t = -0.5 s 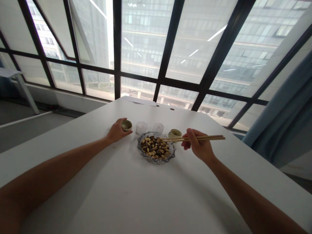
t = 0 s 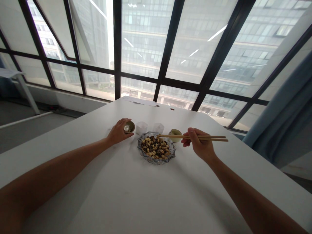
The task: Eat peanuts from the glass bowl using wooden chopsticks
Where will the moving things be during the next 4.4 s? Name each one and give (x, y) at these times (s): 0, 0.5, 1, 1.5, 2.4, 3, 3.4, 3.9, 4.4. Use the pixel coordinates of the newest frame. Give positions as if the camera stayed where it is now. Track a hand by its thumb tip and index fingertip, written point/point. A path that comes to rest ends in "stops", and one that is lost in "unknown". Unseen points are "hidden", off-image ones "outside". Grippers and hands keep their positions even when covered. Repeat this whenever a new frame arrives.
pair of wooden chopsticks: (193, 137) (193, 137) (193, 137) (194, 136) (166, 123) (186, 134) (183, 134) (181, 136) (180, 136)
left hand: (133, 133)/(132, 120) (131, 128)/(124, 120) (143, 129)/(139, 117) (142, 128)/(146, 116) (146, 132)/(148, 119) (149, 136)/(151, 133) (144, 126)/(145, 126) (131, 123)/(129, 119) (131, 123)/(127, 119)
right hand: (188, 127)/(184, 136) (187, 128)/(184, 137) (185, 129)/(183, 138) (189, 127)/(185, 136) (161, 117)/(162, 125) (177, 125)/(177, 138) (176, 126)/(174, 137) stops

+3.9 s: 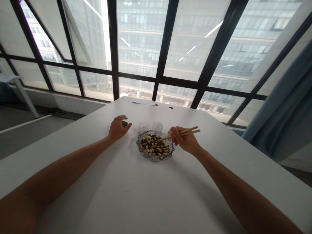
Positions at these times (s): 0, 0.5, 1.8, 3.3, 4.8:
pair of wooden chopsticks: (179, 135) (179, 134) (178, 137) (180, 133) (183, 129)
left hand: (130, 124)/(128, 119) (130, 124)/(126, 119) (130, 124)/(127, 121) (130, 124)/(127, 121) (133, 130)/(128, 119)
right hand: (171, 128)/(172, 137) (173, 127)/(173, 136) (167, 134)/(173, 143) (174, 125)/(174, 135) (183, 115)/(180, 128)

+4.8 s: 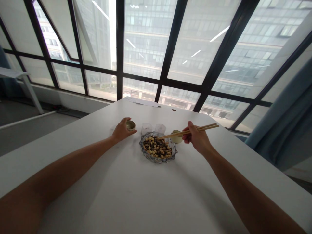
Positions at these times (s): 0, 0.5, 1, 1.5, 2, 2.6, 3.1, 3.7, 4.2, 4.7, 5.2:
pair of wooden chopsticks: (188, 132) (189, 134) (197, 129) (215, 126) (213, 124) (199, 119) (177, 120) (181, 124) (173, 129) (180, 131) (180, 120)
left hand: (136, 130)/(131, 120) (138, 133)/(136, 121) (137, 129)/(132, 119) (179, 142)/(178, 129) (178, 143)/(182, 131) (180, 141)/(178, 131) (137, 124)/(134, 118) (134, 131)/(127, 122) stops
right hand: (188, 118)/(184, 131) (185, 124)/(181, 134) (196, 116)/(191, 129) (208, 113)/(205, 126) (204, 112)/(205, 126) (193, 110)/(195, 122) (171, 112)/(176, 121) (174, 116)/(179, 125) (165, 127)/(172, 130) (170, 129)/(179, 133) (172, 116)/(177, 122)

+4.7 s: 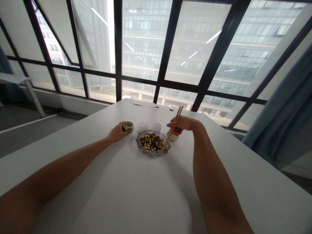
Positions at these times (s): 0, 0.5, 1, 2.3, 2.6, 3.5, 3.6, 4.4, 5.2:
pair of wooden chopsticks: (173, 128) (173, 118) (170, 121) (174, 117) (173, 113) (167, 118) (167, 121) (164, 120) (170, 119)
right hand: (164, 126)/(172, 130) (165, 115)/(170, 120) (162, 119)/(168, 123) (170, 109)/(173, 117) (169, 104)/(171, 112) (160, 114)/(166, 120) (158, 119)/(165, 124) (157, 115)/(162, 122) (163, 114)/(168, 120)

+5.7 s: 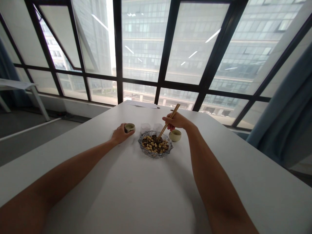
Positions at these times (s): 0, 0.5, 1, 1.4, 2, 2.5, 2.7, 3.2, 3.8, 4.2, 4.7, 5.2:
pair of wooden chopsticks: (168, 122) (174, 118) (176, 118) (178, 115) (180, 113) (185, 116) (188, 112) (182, 112) (173, 130) (168, 122) (164, 124) (166, 128)
small translucent plastic cup: (158, 127) (158, 127) (158, 127) (158, 127) (158, 127) (160, 127) (164, 123) (165, 125) (161, 128) stops
left hand: (134, 131)/(127, 125) (131, 130)/(124, 122) (147, 129)/(144, 121) (148, 128)/(149, 118) (148, 128)/(143, 119) (161, 131)/(159, 121) (161, 128)/(165, 117) (165, 129)/(166, 117) (156, 127)/(155, 122) (143, 132)/(145, 131) (143, 133)/(145, 134) (145, 136)/(145, 133)
right hand: (160, 120)/(167, 124) (166, 113)/(171, 119) (168, 113)/(174, 119) (170, 110)/(175, 116) (172, 109)/(177, 115) (176, 112)/(183, 118) (180, 106)/(184, 113) (174, 107)/(179, 114) (163, 124)/(172, 131) (160, 117)/(166, 124) (154, 123)/(162, 127) (156, 126)/(165, 130)

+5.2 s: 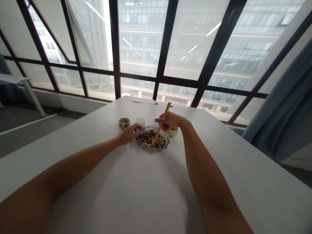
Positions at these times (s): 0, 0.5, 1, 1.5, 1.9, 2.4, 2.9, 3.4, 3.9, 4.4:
pair of wooden chopsticks: (162, 124) (164, 114) (160, 116) (161, 115) (173, 111) (184, 109) (197, 109) (195, 113) (193, 111) (176, 121)
left hand: (141, 131)/(142, 129) (141, 130)/(143, 128) (141, 130)/(144, 127) (141, 130)/(144, 127) (138, 128)/(139, 124) (155, 129)/(154, 122) (174, 136)/(170, 127) (172, 139)/(175, 127) (172, 137)/(171, 127) (144, 125)/(147, 123)
right hand: (152, 121)/(161, 125) (155, 111)/(162, 117) (149, 118)/(158, 120) (151, 115)/(159, 119) (162, 111)/(170, 116) (172, 108)/(179, 114) (184, 108)/(192, 114) (183, 111)/(191, 116) (185, 104)/(190, 114) (166, 118)/(173, 123)

